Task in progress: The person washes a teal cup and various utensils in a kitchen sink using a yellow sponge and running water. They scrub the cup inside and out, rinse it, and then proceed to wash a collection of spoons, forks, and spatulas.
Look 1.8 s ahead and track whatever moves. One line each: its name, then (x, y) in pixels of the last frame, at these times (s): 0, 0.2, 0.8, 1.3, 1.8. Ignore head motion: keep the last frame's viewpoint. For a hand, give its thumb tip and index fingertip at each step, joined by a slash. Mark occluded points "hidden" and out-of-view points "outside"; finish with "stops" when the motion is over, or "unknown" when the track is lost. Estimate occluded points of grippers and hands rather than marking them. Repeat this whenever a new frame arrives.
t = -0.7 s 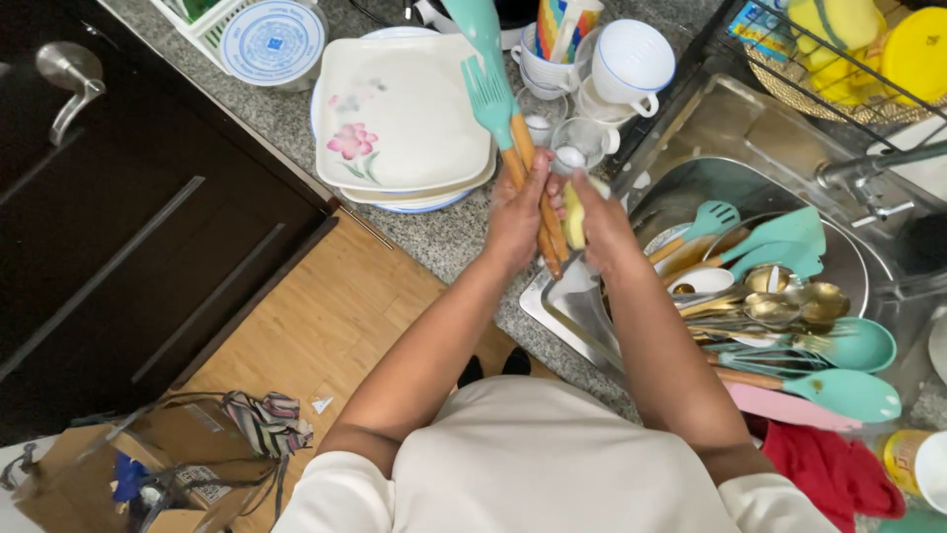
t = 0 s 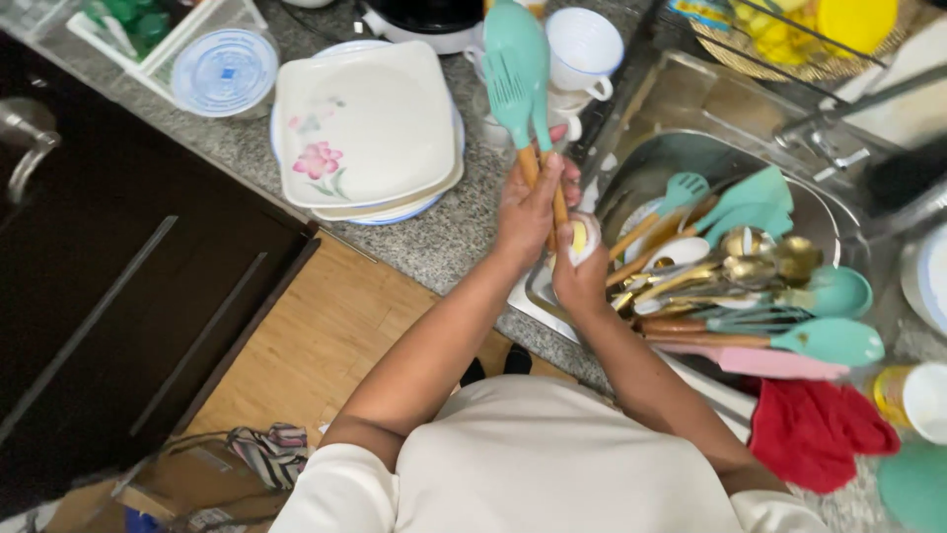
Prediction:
bunch of teal utensils with wooden handles: (530, 130) (539, 138) (605, 170) (690, 204) (729, 256)
yellow soapy sponge: (579, 237) (592, 232) (613, 295) (726, 280) (780, 185)
left hand: (553, 158)/(558, 133) (568, 162)/(573, 137) (628, 190)/(639, 171) (715, 228)/(716, 205) (764, 260)/(758, 231)
right hand: (560, 223)/(561, 216) (578, 214)/(570, 213) (620, 240)/(589, 258) (716, 257)/(703, 267) (758, 179)/(763, 175)

